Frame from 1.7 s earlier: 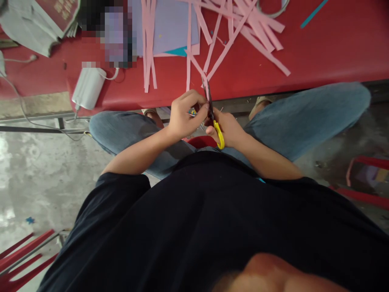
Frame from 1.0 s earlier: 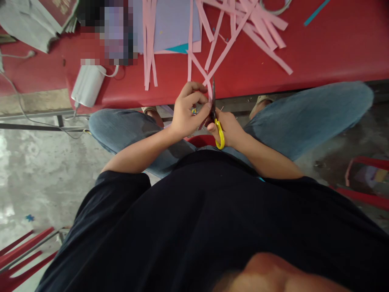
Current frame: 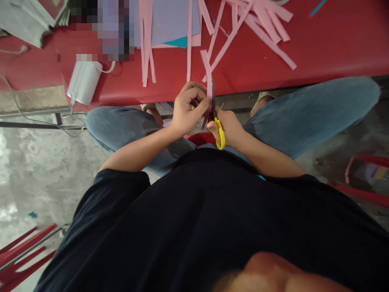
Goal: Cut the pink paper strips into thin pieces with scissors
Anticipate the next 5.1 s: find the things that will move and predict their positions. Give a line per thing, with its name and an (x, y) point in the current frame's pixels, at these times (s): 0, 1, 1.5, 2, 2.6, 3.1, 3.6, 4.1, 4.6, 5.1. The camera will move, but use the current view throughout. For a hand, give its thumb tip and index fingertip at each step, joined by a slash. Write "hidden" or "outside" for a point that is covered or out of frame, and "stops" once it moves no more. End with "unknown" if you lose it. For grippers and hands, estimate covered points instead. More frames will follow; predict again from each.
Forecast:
pink paper strip: (210, 88) (208, 86) (206, 84) (205, 77) (199, 75) (188, 77) (192, 77) (195, 79) (205, 91) (208, 93)
left hand: (212, 98)/(204, 107) (212, 101)/(205, 109) (211, 101)/(204, 108) (210, 100)/(203, 107) (199, 91)/(195, 100) (190, 81)/(179, 89) (195, 85)/(186, 91) (194, 79)/(190, 90) (203, 96)/(201, 100) (208, 98)/(205, 104)
right hand: (205, 126)/(206, 119) (207, 120)/(207, 120) (205, 120)/(207, 120) (206, 121)/(207, 121) (204, 124)/(204, 123) (201, 130)/(207, 125) (208, 136)/(203, 117) (205, 135)/(202, 123) (207, 131)/(202, 118) (207, 130)/(201, 118)

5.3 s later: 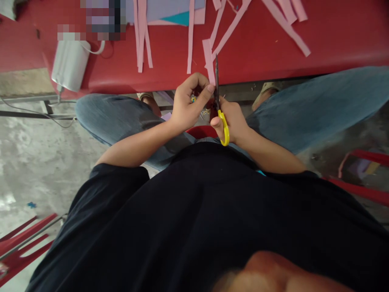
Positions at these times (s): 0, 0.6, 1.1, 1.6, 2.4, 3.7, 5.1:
right hand: (212, 124)/(205, 108) (204, 123)/(205, 107) (202, 122)/(206, 106) (201, 119)/(209, 104) (208, 118)/(208, 108) (210, 119)/(207, 111) (208, 118)/(209, 115)

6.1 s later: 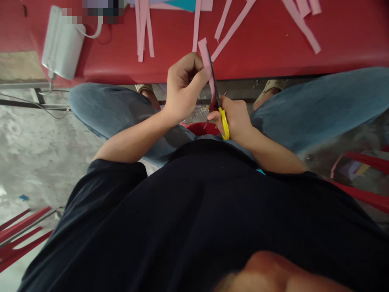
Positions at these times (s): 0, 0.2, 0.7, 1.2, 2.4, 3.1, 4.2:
scissors with yellow and red handles: (218, 98) (218, 97) (222, 97) (224, 96) (227, 93) (219, 99) (240, 109)
pink paper strip: (210, 77) (209, 77) (211, 81) (218, 86) (207, 71) (183, 51) (219, 119)
left hand: (208, 68)/(199, 81) (206, 64)/(195, 81) (213, 72)/(200, 87) (216, 84)/(210, 96) (208, 58)/(199, 75) outside/(156, 35) (230, 116)/(215, 119)
right hand: (209, 116)/(211, 112) (209, 117)/(211, 113) (214, 127)/(207, 109) (210, 117)/(211, 102) (206, 101)/(211, 106) (199, 115)/(207, 115) (224, 104)/(226, 97)

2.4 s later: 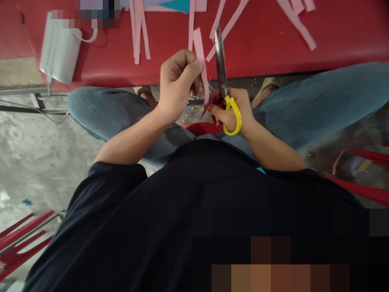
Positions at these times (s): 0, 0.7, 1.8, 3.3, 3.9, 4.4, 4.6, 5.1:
scissors with yellow and red handles: (224, 92) (216, 99) (238, 108) (218, 102) stops
pink paper strip: (204, 71) (178, 52) (217, 118) (205, 61) stops
left hand: (204, 58)/(195, 75) outside/(152, 38) (227, 116)/(213, 119) (215, 64)/(200, 79) (211, 66)/(199, 81) (209, 68)/(198, 80) (209, 68)/(197, 81) (210, 65)/(199, 81)
right hand: (204, 101)/(208, 106) (197, 115)/(205, 115) (222, 103)/(223, 96) (211, 115)/(203, 110) (210, 110)/(203, 111) (207, 109)/(208, 115) (208, 109)/(210, 117) (204, 110)/(207, 116)

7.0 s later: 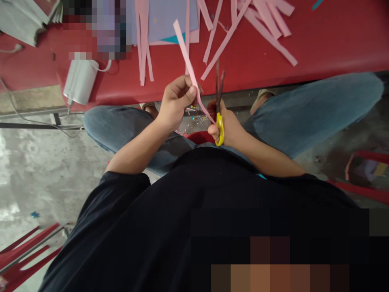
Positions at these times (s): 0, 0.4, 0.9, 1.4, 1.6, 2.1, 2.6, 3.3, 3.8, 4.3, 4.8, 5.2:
scissors with yellow and red handles: (218, 109) (213, 115) (211, 114) (210, 112) (210, 113) (214, 106) (229, 99) (230, 100) (213, 114) stops
pink paper strip: (193, 79) (200, 80) (202, 87) (201, 89) (201, 90) (200, 90) (200, 96) (201, 97) (204, 97) (203, 98) (202, 97) (202, 95)
left hand: (196, 88)/(194, 95) (199, 86)/(196, 97) (202, 90)/(198, 101) (202, 90)/(196, 103) (201, 90)/(197, 104) (202, 92)/(197, 104) (201, 91)/(198, 102) (199, 89)/(194, 101) (205, 89)/(197, 104) (203, 94)/(197, 106) (207, 92)/(197, 106) (205, 89)/(197, 103)
right hand: (204, 133)/(207, 111) (205, 134)/(201, 118) (203, 126)/(201, 116) (201, 124)/(202, 121) (201, 123)/(202, 122) (204, 116)/(206, 117) (203, 116)/(209, 108) (208, 119)/(213, 109) (204, 135)/(202, 122) (199, 123)/(204, 121) (199, 121)/(205, 124) (200, 122)/(207, 124)

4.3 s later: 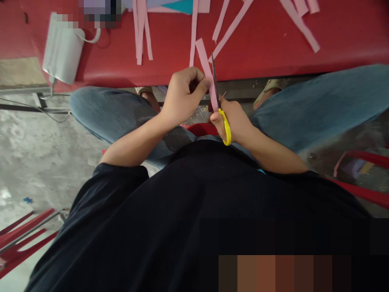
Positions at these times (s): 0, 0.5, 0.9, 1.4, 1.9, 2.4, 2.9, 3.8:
scissors with yellow and red handles: (218, 103) (218, 102) (217, 101) (245, 80) (241, 86) (245, 83) (240, 82) (217, 102)
pink paper strip: (210, 84) (210, 82) (209, 79) (213, 89) (209, 95) (209, 95) (217, 93) (208, 83)
left hand: (211, 78)/(203, 92) (217, 75)/(202, 93) (214, 72)/(202, 89) (219, 77)/(204, 94) (212, 69)/(200, 87) (193, 52)/(196, 57) (227, 94)/(216, 95) (214, 75)/(199, 89)
right hand: (204, 112)/(208, 111) (205, 110)/(209, 115) (206, 111)/(211, 115) (214, 96)/(223, 94) (209, 105)/(220, 100) (212, 101)/(223, 95) (215, 94)/(219, 96) (212, 120)/(204, 110)

